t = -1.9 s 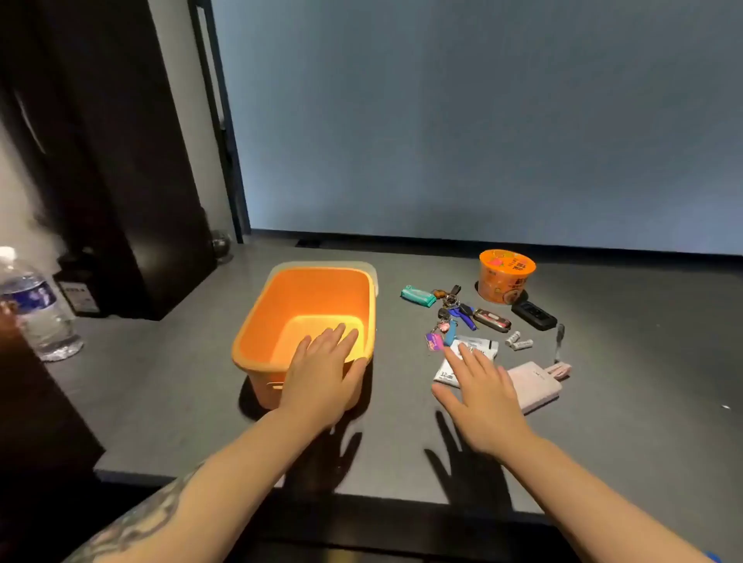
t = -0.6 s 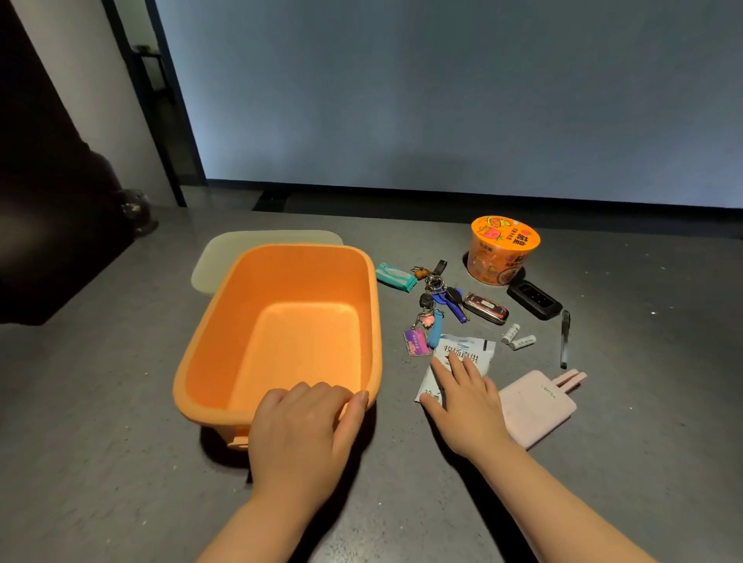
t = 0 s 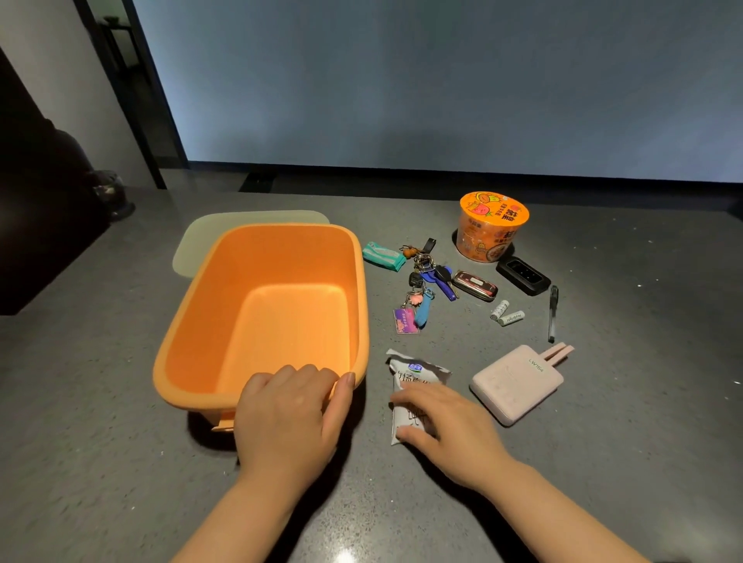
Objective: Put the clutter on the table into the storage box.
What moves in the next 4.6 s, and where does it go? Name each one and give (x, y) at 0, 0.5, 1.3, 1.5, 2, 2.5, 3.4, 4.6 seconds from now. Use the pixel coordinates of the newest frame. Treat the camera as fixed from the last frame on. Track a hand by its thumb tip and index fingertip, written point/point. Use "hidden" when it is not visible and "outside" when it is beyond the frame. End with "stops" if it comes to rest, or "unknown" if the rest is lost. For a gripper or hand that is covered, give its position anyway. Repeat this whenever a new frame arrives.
white printed sachet: (413, 389) (416, 383) (266, 294) (266, 349) (276, 357) (281, 365) stops
pink power bank: (517, 383) (517, 383) (517, 383) (517, 383) (517, 383) (517, 383) (469, 397) (275, 270)
left hand: (343, 368)/(324, 402) (344, 373)/(325, 406) (276, 369)/(267, 412) (271, 377)/(260, 419) (269, 369)/(262, 411) (344, 381)/(326, 413) (359, 377)/(338, 410) (269, 366)/(263, 405)
right hand: (396, 427)/(392, 398) (407, 397)/(410, 382) (281, 277)/(279, 272) (287, 335)/(280, 331) (312, 384)/(303, 375) (396, 315)/(399, 301) (452, 395)/(470, 348) (270, 312)/(283, 236)

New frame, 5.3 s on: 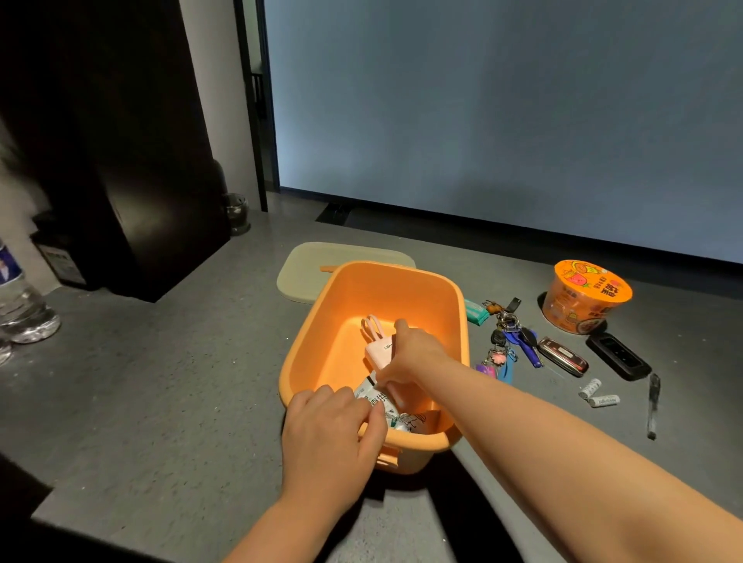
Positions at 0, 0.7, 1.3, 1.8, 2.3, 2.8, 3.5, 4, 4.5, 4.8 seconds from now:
pink power bank: (385, 362) (389, 372) (396, 383) (413, 392) stops
key with pink and blue charms: (497, 358) (497, 358) (497, 358) (499, 361) (501, 395) (490, 397) (485, 295) (341, 366) (332, 402) (332, 402)
left hand: (375, 401)/(360, 438) (372, 402)/(359, 440) (395, 407)/(383, 442) (444, 420)/(412, 454) (443, 420)/(412, 452) (444, 420)/(415, 452) (433, 417)/(404, 448) (360, 405)/(346, 434) (392, 417)/(382, 445) (461, 401)/(423, 424)
right hand: (375, 380)/(397, 333) (381, 390)/(397, 344) (386, 351)/(396, 309) (489, 387)/(493, 358) (478, 445)/(483, 430) (488, 409)/(501, 402) (489, 282)/(501, 274) (330, 359)/(343, 344) (352, 366)/(363, 352) (459, 328)/(471, 318)

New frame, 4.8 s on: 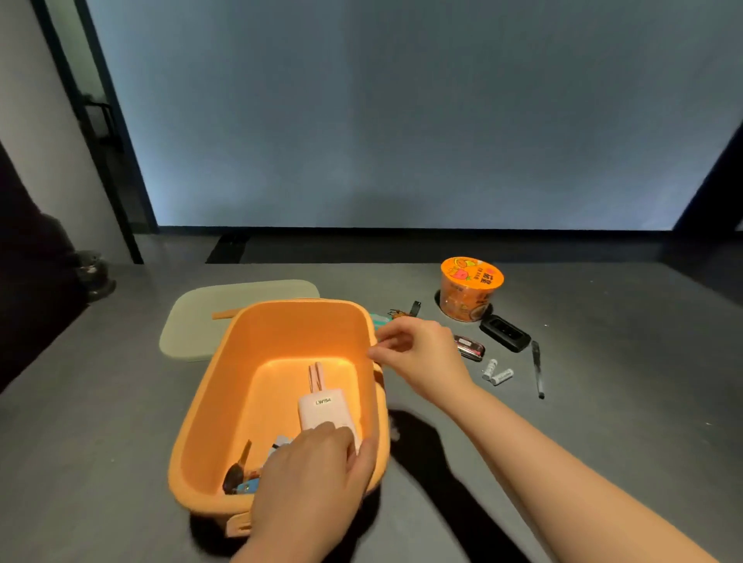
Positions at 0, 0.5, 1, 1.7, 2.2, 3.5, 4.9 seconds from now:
orange storage box: (284, 406) (296, 404) (305, 398) (300, 405) (295, 407) (294, 412) (314, 371)
key bunch with blue fob and brown charm: (406, 312) (406, 312) (421, 327) (411, 387) (424, 390) (284, 431) (299, 377)
dark red car key fob: (469, 348) (469, 348) (469, 348) (469, 348) (469, 348) hidden (451, 334)
left hand: (377, 431)/(346, 465) (405, 392)/(388, 364) (406, 391)/(386, 357) (393, 445)/(370, 441) (359, 458)/(343, 473) (298, 467)/(294, 497) (358, 397)/(351, 419)
right hand: (365, 353)/(374, 339) (427, 349)/(430, 335) (415, 356)/(418, 335) (406, 405)/(414, 390) (440, 361)/(448, 369) (281, 387)/(293, 384) (448, 340)/(454, 327)

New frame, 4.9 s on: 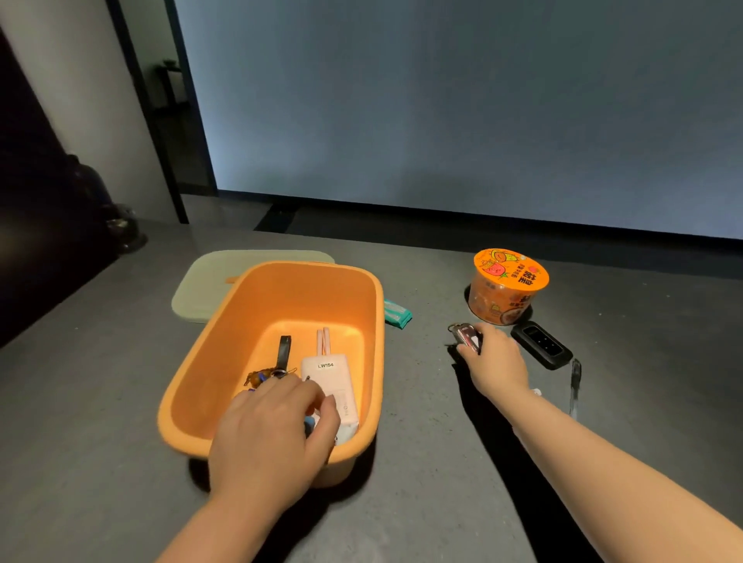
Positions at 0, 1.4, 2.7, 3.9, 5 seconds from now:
orange storage box: (281, 362) (286, 338) (290, 336) (284, 340) (288, 333)
dark red car key fob: (467, 337) (257, 348) (259, 363) stops
small white battery: (528, 396) (528, 396) (508, 390) hidden hidden
small white battery: (509, 383) (509, 383) (509, 383) hidden (475, 340)
left hand: (325, 400)/(317, 422) (264, 376)/(258, 402) (360, 381)/(340, 412) (276, 379)/(271, 408) (357, 397)/(343, 419)
right hand: (463, 343)/(473, 329) (243, 358)/(270, 336) (513, 394)/(519, 380) (295, 345)/(303, 339) (471, 336)/(475, 339)

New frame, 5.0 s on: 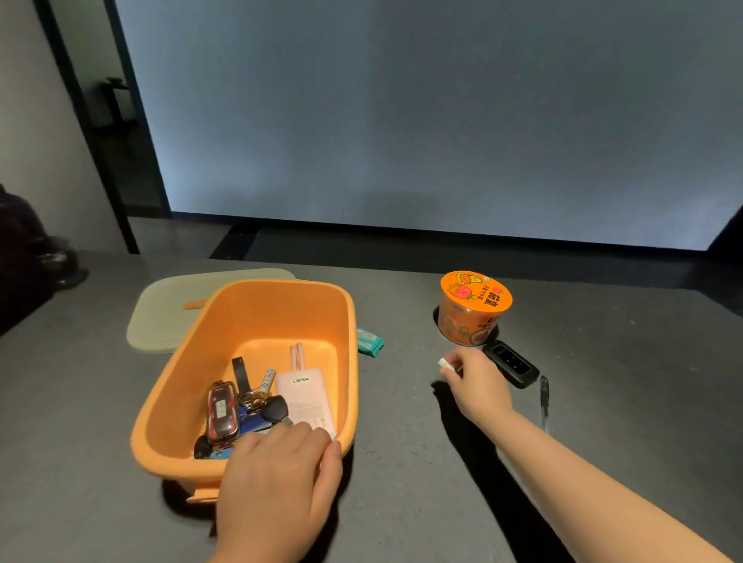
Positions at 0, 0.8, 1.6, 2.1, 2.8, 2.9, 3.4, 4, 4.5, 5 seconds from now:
black pen: (544, 403) (544, 403) (543, 402) (531, 393) (281, 357) (268, 371) (248, 412) stops
black pocket electronic device: (511, 363) (511, 363) (511, 363) (511, 363) (511, 363) (511, 363) (511, 363) (503, 359) (469, 376) (394, 337)
left hand: (331, 445)/(317, 470) (266, 448)/(264, 480) (339, 458)/(322, 472) (339, 457)/(320, 467) (326, 467)/(311, 474) (324, 469)/(309, 477) (326, 460)/(310, 471) (327, 458)/(311, 473) (327, 457)/(311, 467) (327, 461)/(310, 475)
right hand: (443, 363)/(446, 365) (255, 407)/(261, 394) (530, 418)/(561, 430) (545, 421)/(545, 431) (306, 378)/(313, 380) (291, 382)/(298, 387) (455, 350)/(459, 336) (488, 379)/(508, 358) (463, 397)/(483, 368) (389, 360)/(421, 329)

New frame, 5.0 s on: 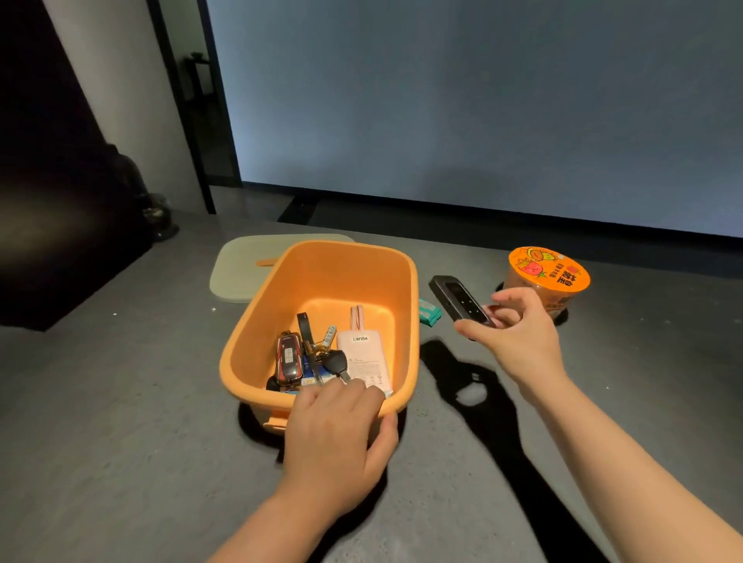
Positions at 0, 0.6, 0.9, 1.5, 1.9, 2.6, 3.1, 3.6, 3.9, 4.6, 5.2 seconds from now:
black pocket electronic device: (461, 303) (322, 360) (312, 357) (296, 366) stops
teal gum pack: (430, 312) (430, 312) (430, 312) (430, 312) (426, 315) (448, 339) (346, 341) (367, 377) stops
orange food cup: (544, 280) (544, 280) (544, 280) (544, 280) (544, 280) (544, 280) (544, 280) (544, 280) (544, 280) (522, 299) (486, 335)
left hand: (388, 411)/(372, 421) (358, 399)/(349, 418) (359, 398)/(349, 416) (358, 392)/(352, 412) (356, 391)/(348, 413) (358, 393)/(347, 413) (361, 398)/(350, 417) (366, 405)/(355, 422) (413, 364)/(397, 363) (396, 379)/(377, 402) (391, 389)/(371, 414)
right hand: (454, 326)/(489, 298) (331, 381)/(338, 351) (328, 372)/(319, 341) (446, 295)/(439, 279) (412, 332)/(422, 299) (444, 347)/(459, 328) (340, 357)/(346, 323) (384, 333)/(389, 309) (509, 305)/(521, 278) (535, 317)/(530, 317) (450, 344)/(487, 278)

